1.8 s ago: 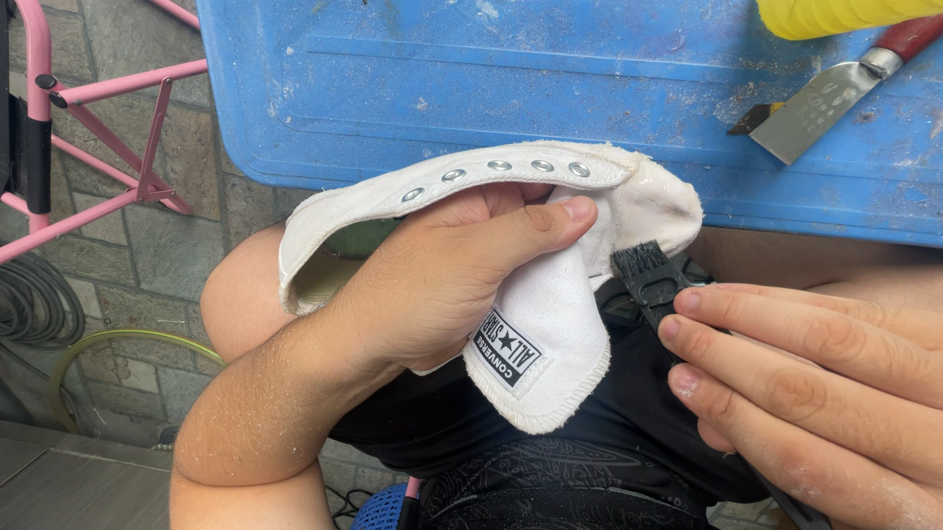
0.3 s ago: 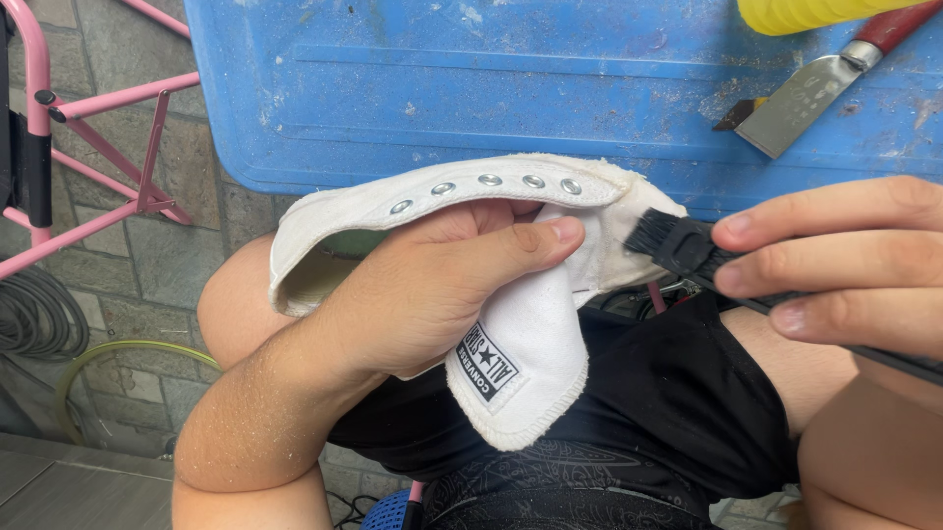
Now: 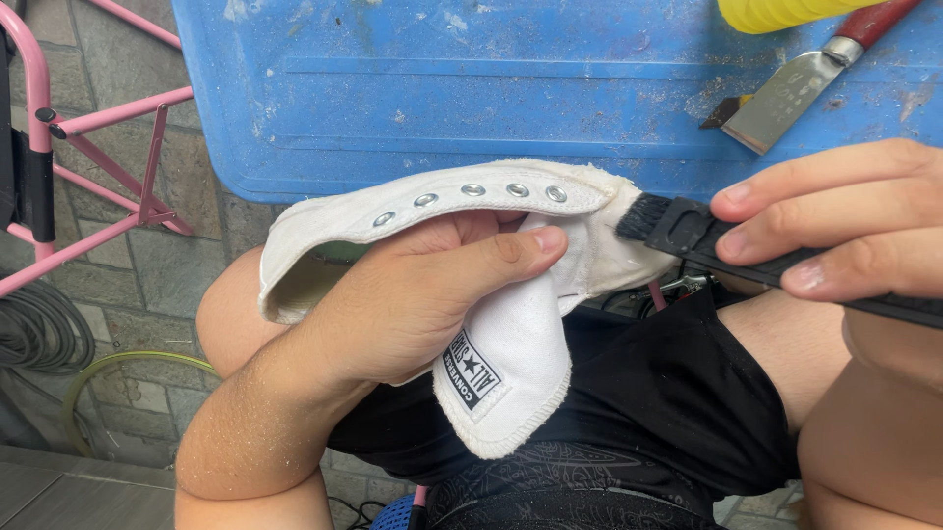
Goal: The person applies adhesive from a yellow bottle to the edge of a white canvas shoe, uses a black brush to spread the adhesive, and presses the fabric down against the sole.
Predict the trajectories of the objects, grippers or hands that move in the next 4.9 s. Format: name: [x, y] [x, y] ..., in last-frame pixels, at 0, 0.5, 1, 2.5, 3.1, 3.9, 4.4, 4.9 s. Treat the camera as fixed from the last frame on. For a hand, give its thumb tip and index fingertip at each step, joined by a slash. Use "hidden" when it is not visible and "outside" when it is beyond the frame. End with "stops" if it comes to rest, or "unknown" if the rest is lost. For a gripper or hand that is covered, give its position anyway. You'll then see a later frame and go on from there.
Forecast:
white canvas shoe: [479, 240] [499, 223] [498, 209] [476, 188] [435, 254] [433, 203] [446, 195] [453, 210]
black brush: [788, 272] [789, 334] [819, 227] [875, 288] [678, 291] [653, 291] [665, 296] [677, 335]
left hand: [548, 237]/[590, 216] [482, 173]/[547, 189] [471, 167]/[546, 161] [372, 230]/[474, 139] [288, 271]/[400, 203] [224, 319]/[388, 199] [432, 276]/[471, 184] [424, 290]/[473, 208]
right hand: [817, 284]/[842, 277] [769, 339]/[842, 304] [834, 252]/[881, 222] outside/[922, 280] [580, 425]/[667, 292] [555, 387]/[636, 288] [546, 367]/[642, 286] [568, 424]/[660, 326]

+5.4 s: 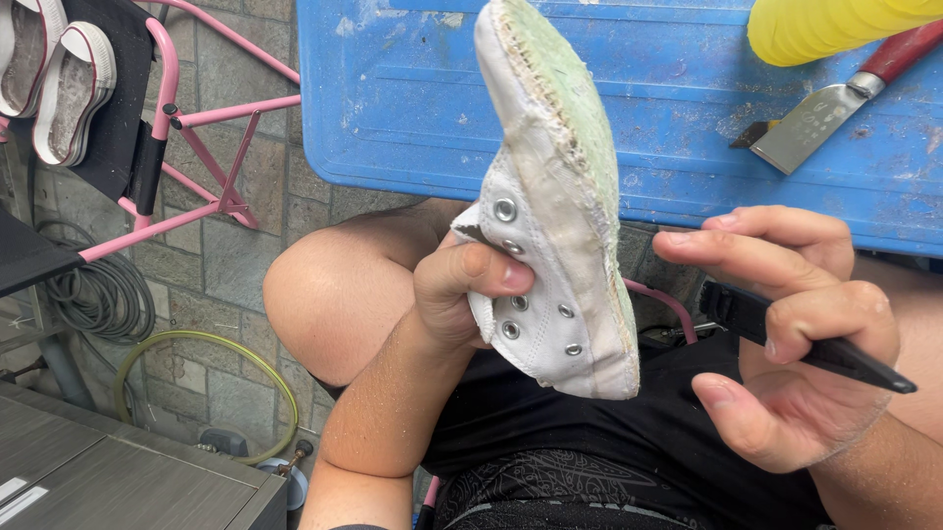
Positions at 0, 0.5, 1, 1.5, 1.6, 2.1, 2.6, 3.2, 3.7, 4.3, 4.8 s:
white canvas shoe: [553, 206] [546, 215] [528, 209] [508, 210] [504, 210] [584, 201] [628, 218] [612, 197] [602, 181] [492, 177] [550, 182]
black brush: [796, 336] [713, 394] [748, 382] [777, 373] [800, 357] [817, 269] [821, 251] [814, 243] [792, 275] [844, 179] [848, 263]
left hand: [505, 277]/[570, 204] [479, 263]/[563, 210] [466, 226]/[536, 177] [450, 216]/[517, 171] [444, 220]/[508, 173] [555, 234]/[603, 187] [592, 245]/[637, 199] [549, 210]/[602, 173] [575, 302]/[630, 194] [416, 182]/[490, 126] [474, 186]/[551, 141]
right hand: [691, 360]/[780, 321] [628, 368]/[698, 356] [657, 397]/[717, 357] [669, 397]/[732, 355] [705, 364]/[755, 337] [766, 288]/[758, 254] [749, 254]/[739, 205] [773, 273]/[708, 198] [765, 327]/[678, 222] [851, 117]/[855, 120] [787, 256]/[810, 153]

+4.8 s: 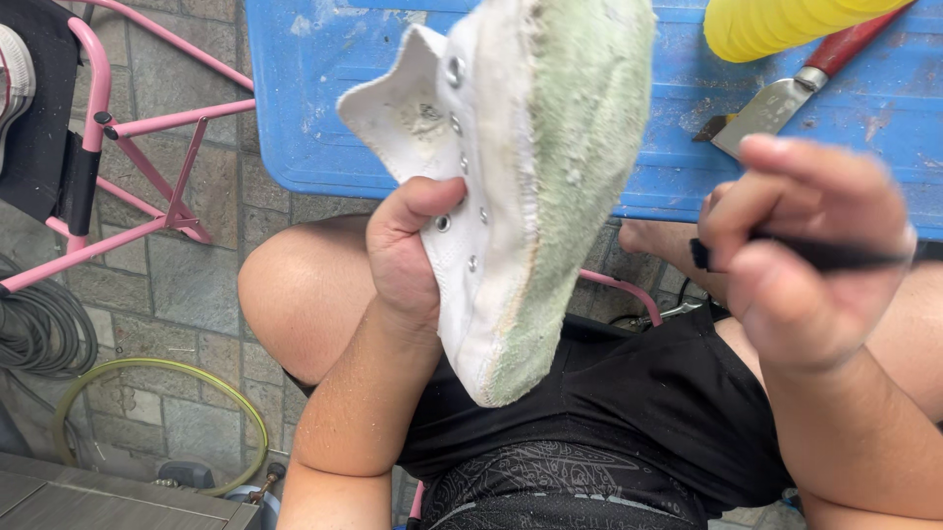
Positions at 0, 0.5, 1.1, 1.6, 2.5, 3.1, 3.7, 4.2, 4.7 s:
white canvas shoe: [519, 184] [541, 198] [560, 197] [528, 179] [578, 224] [524, 176] [552, 210] [567, 222] [568, 224]
black brush: [803, 253] [675, 356] [702, 352] [789, 204] [794, 217] [750, 148] [841, 201] [874, 223] [774, 206]
yellow squeeze bottle: [788, 21] [788, 21] [788, 21] [788, 21] [788, 21] [798, 23] [880, 99] [871, 118] [866, 151]
left hand: [443, 190]/[517, 143] [464, 199]/[539, 153] [479, 212]/[547, 162] [462, 205]/[525, 154] [492, 236]/[568, 203] [446, 212]/[499, 155] [490, 241]/[528, 192] [505, 250]/[542, 211] [507, 247]/[546, 211]
right hand: [748, 249]/[763, 150] [581, 343]/[582, 253] [596, 340]/[614, 238] [904, 92]/[763, 133] [684, 236]/[760, 178] [908, 18]/[700, 53] outside/[863, 75] outside/[902, 107] outside/[924, 128]

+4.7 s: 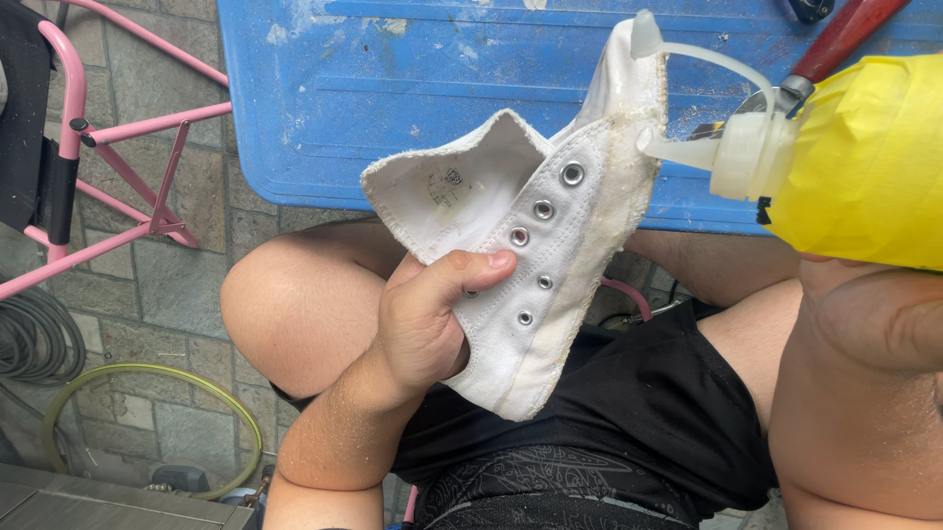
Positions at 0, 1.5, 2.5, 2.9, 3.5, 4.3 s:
white canvas shoe: [557, 233] [538, 209] [514, 202] [503, 199] [497, 197] [529, 215]
black brush: [766, 212] hidden hidden hidden [738, 182] [818, 235]
yellow squeeze bottle: [862, 162] [821, 288] [787, 438] [774, 475] [774, 40] [787, 19]
left hand: [494, 259]/[534, 219] [475, 226]/[514, 195] [458, 221]/[506, 178] [448, 202]/[493, 166] [439, 210]/[492, 168] [471, 232]/[521, 189]
right hand: outside/[921, 135] [889, 299]/[864, 220] [814, 422]/[835, 309] [785, 452]/[829, 319] [854, 36]/[734, 50] [881, 223]/[762, 222]

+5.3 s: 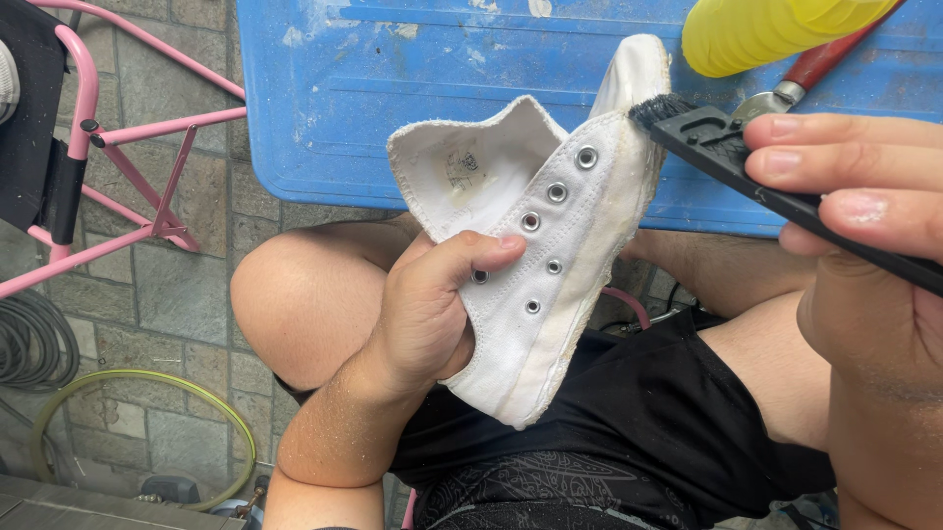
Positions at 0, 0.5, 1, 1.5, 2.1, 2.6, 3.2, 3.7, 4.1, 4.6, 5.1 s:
white canvas shoe: [560, 236] [549, 220] [542, 218] [533, 203] [533, 199] [533, 193] [506, 153] [491, 150] [520, 173] [537, 186] [526, 176]
black brush: [788, 199] [778, 254] [729, 293] [709, 368] [676, 414] [660, 447] [622, 464] [639, 455] [763, 373] [776, 289] [780, 409]
left hand: [505, 242]/[548, 198] [497, 225]/[542, 184] [489, 216]/[530, 182] [482, 209]/[527, 176] [482, 202]/[525, 176] [483, 189]/[516, 157] [446, 118]/[482, 98] [417, 114]/[446, 87] [450, 155]/[508, 119] [474, 172]/[538, 135] [460, 151]/[513, 128]
right hand: [805, 224]/[828, 203] [796, 257]/[836, 241] [702, 280]/[778, 286] [692, 346]/[742, 332] [647, 416]/[690, 393] [661, 467]/[704, 466] [637, 482]/[642, 485] [662, 476]/[668, 469] [775, 389]/[802, 367] [810, 339]/[843, 316] [833, 437]/[864, 421]

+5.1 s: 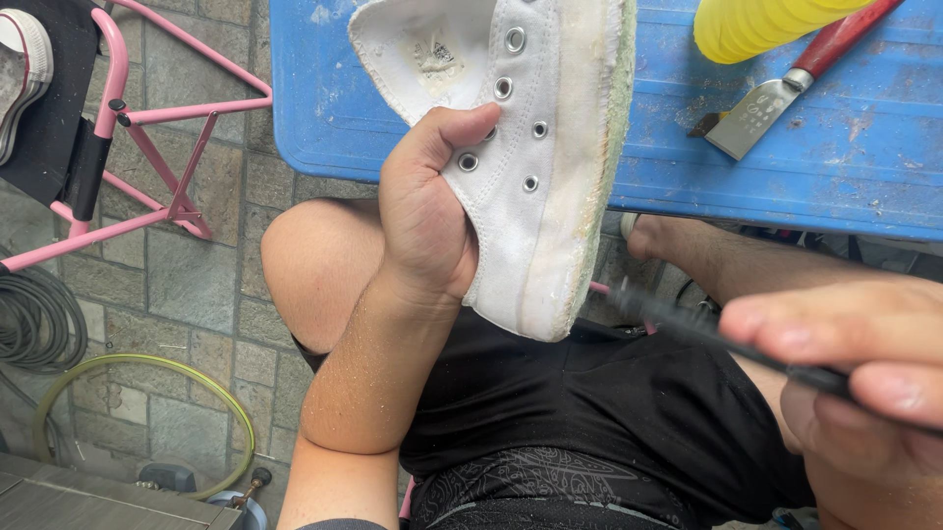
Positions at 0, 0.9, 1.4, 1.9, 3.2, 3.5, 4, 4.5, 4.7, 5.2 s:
white canvas shoe: [538, 140] [534, 156] [613, 155] [578, 230] [532, 188] [531, 196] [557, 211] stops
black brush: [781, 361] [783, 352] [827, 309] [890, 343] [756, 101] [753, 155] hidden hidden hidden hidden
yellow squeeze bottle: [769, 22] [769, 22] [769, 22] [769, 22] [806, 1] [821, 35] [805, 86] [810, 90] [811, 93] [788, 124]
left hand: [477, 112]/[528, 94] [477, 122]/[549, 108] [544, 342]/[557, 113] [590, 382]/[606, 235] [502, 138]/[539, 130] [504, 148]/[539, 149] [525, 169]/[559, 169] [532, 167]/[557, 189] [522, 165]/[558, 165] [520, 145]/[563, 145]
right hand: [834, 387]/[863, 364] [703, 305]/[691, 272] [730, 358]/[709, 249] [794, 399]/[756, 254] outside/[741, 8] [917, 33]/[813, 82] outside/[863, 70] [941, 171]/[853, 88] outside/[842, 98] [929, 240]/[834, 104]

